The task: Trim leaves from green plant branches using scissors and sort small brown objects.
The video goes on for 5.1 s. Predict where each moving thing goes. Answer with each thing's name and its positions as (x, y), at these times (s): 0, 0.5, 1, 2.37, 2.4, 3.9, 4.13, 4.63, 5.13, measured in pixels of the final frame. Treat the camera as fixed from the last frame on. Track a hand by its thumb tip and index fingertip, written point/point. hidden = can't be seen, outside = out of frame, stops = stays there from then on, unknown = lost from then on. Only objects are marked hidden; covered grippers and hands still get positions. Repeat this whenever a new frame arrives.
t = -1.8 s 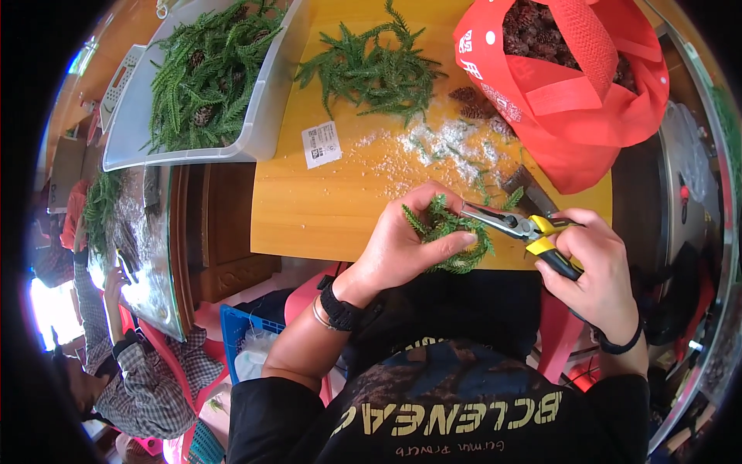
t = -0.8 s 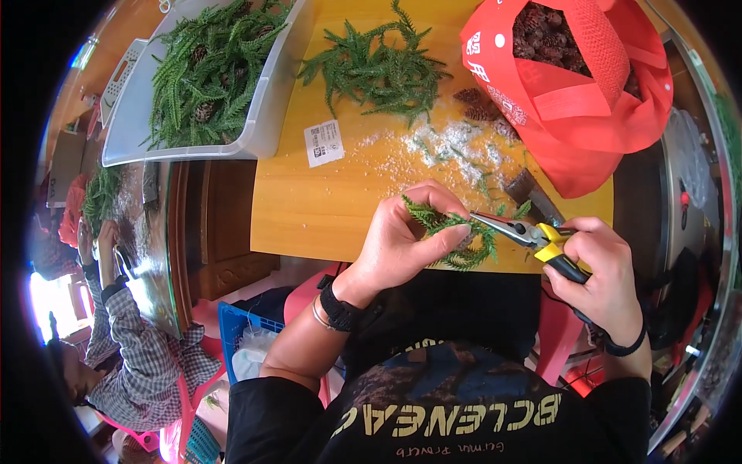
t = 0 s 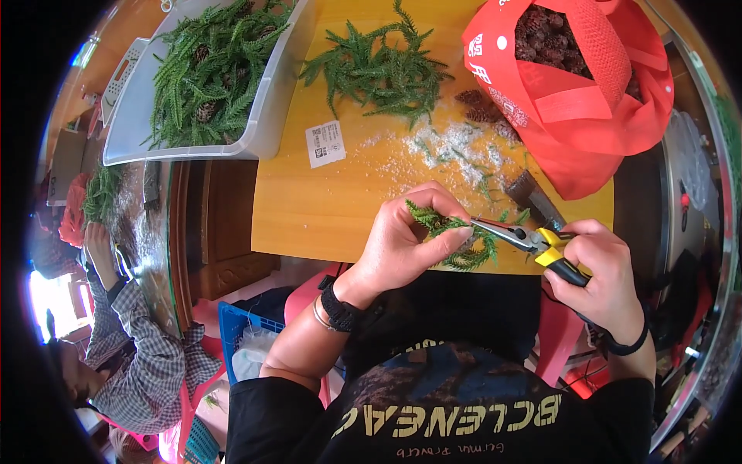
yellow and black needle-nose pliers: (539, 242) (542, 240) (540, 247) (543, 293) (544, 293) (541, 246) stops
green fir sprig bunch with pine cone: (464, 239) (463, 238) (464, 239) (464, 257) (465, 258) (452, 241) stops
left hand: (464, 237)/(460, 227) (465, 238)/(461, 227) (465, 239)/(461, 229) (468, 262)/(468, 250) (469, 264)/(470, 252) (462, 246)/(459, 236) (462, 247)/(460, 237) unknown
right hand: (552, 273)/(569, 263) (558, 268)/(578, 267) (560, 270)/(581, 265) (578, 291)/(559, 331) (584, 290)/(572, 333) (559, 273)/(569, 259) (565, 274)/(573, 261) (559, 283)/(574, 263) (562, 280)/(576, 267)

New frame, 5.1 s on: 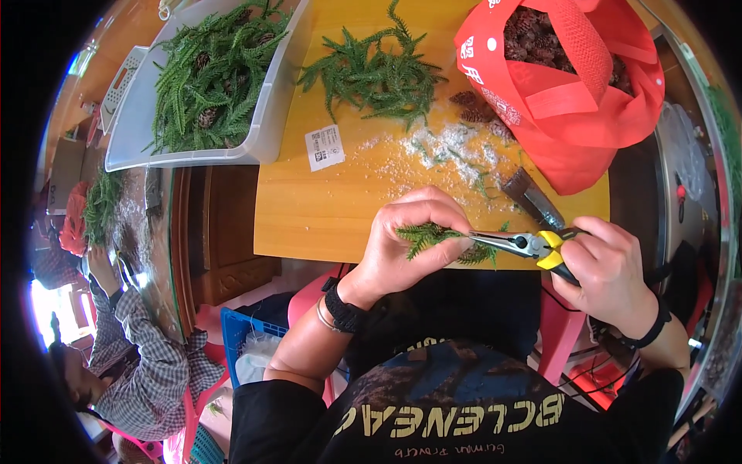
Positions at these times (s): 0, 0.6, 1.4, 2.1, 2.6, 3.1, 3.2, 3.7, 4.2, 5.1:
yellow and black needle-nose pliers: (538, 246) (536, 248) (546, 244) (549, 242) (549, 247) (548, 218) (533, 222) (528, 225) (527, 224) (563, 216)
green fir sprig bunch with pine cone: (452, 240) (467, 255) (473, 249) (483, 268) (483, 268) (476, 205) (466, 205) (449, 198) (450, 199) (442, 194)
left hand: (461, 246)/(464, 237) (464, 260)/(468, 251) (478, 269)/(476, 232) (476, 282)/(474, 250) (477, 277)/(475, 249) (483, 263)/(439, 181) (489, 253)/(451, 184) (439, 206)/(442, 174) (431, 198)/(441, 169) (425, 187)/(432, 169)
right hand: (560, 273)/(573, 259) (559, 271)/(573, 255) (571, 266)/(584, 249) (574, 253)/(586, 237) (566, 256)/(585, 243) (564, 246)/(578, 242) (549, 251)/(565, 246) (535, 262)/(546, 253) (532, 262)/(548, 249) (562, 251)/(568, 240)

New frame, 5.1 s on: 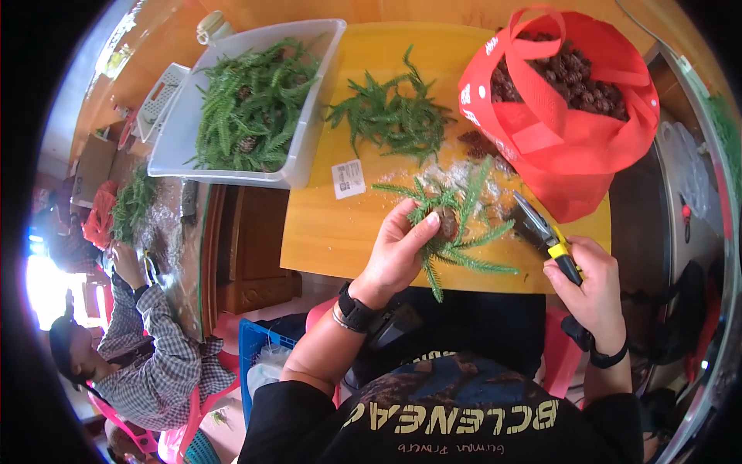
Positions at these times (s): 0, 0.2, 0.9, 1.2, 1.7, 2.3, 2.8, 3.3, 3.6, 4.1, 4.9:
yellow and black needle-nose pliers: (552, 240) (564, 239) (591, 237) (594, 242) (565, 231) (562, 229) stops
green fir sprig bunch with pine cone: (448, 223) (426, 209) (169, 84) (178, 100) (193, 125) stops
small brown pine cone: (479, 152) (479, 152) (479, 152) (479, 152) (479, 152) (479, 152) (474, 169) (467, 190) (460, 213) (456, 216) (459, 221)
left hand: (433, 217)/(439, 202) (406, 210)/(405, 190) (191, 72)/(172, 72) (264, 48)/(275, 51) (458, 158)/(457, 154) (444, 155)/(438, 144) (478, 165)/(476, 140) (464, 196)/(475, 178) (453, 218)/(462, 200) (454, 231)/(461, 199) (460, 238)/(463, 206)
right hand: (556, 273)/(561, 263) (563, 269)/(566, 261) (588, 267)/(597, 260) (599, 271)/(614, 270) (575, 258)/(588, 250) (558, 241)/(566, 233) (514, 206)/(519, 204) (512, 194)/(514, 191) (515, 208)/(518, 201) (509, 205)/(515, 201) (499, 216)/(483, 197)

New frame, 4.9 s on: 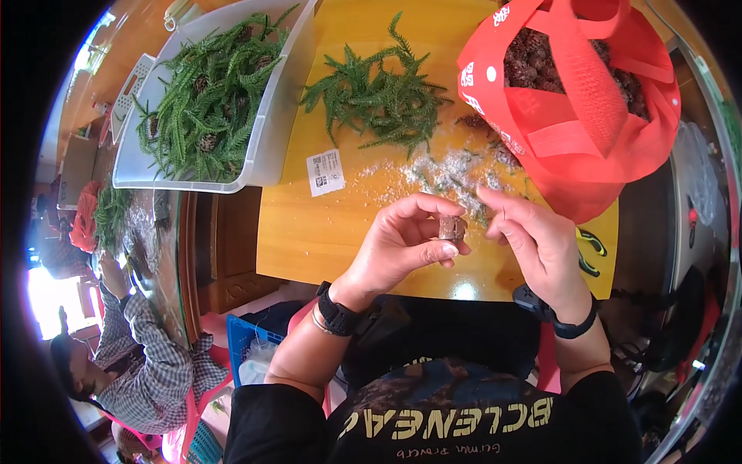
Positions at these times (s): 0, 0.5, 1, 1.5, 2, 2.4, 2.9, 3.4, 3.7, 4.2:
small brown pine cone: (451, 229) (444, 223) (448, 237) (451, 247) (457, 247) (460, 242) (460, 247) stops
thin wire piece: hidden (491, 218) (453, 231) (464, 254) (470, 248) (473, 251) stops
left hand: (452, 250)/(457, 207) (431, 223)/(454, 204) (456, 259)/(447, 213) (467, 286)/(450, 229) (468, 283)/(451, 229) (465, 267)/(456, 224) (457, 255)/(460, 230) (454, 255)/(464, 233) (450, 257)/(461, 236) (446, 245)/(457, 239)
right hand: (500, 225)/(482, 202) (509, 233)/(502, 204) (479, 254)/(474, 235) (478, 263)/(477, 251) (483, 256)/(484, 245) (482, 259)/(487, 249) (486, 257)/(494, 248) stops

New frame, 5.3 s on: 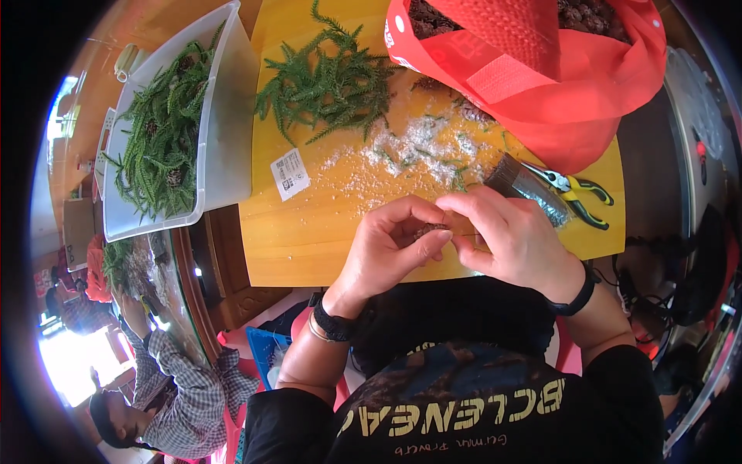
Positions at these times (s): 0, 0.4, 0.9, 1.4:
small brown pine cone: (427, 232) (420, 224) (451, 246) (452, 249)
thin wire piece: (459, 234) (454, 226) (468, 254) (467, 261)
left hand: (442, 239)/(443, 223) (423, 216)/(430, 211) (446, 241)/(450, 238) (446, 245)/(448, 244)
right hand: (464, 240)/(448, 203) (468, 231)/(466, 167) (472, 219)/(474, 216) (477, 220)/(482, 222)

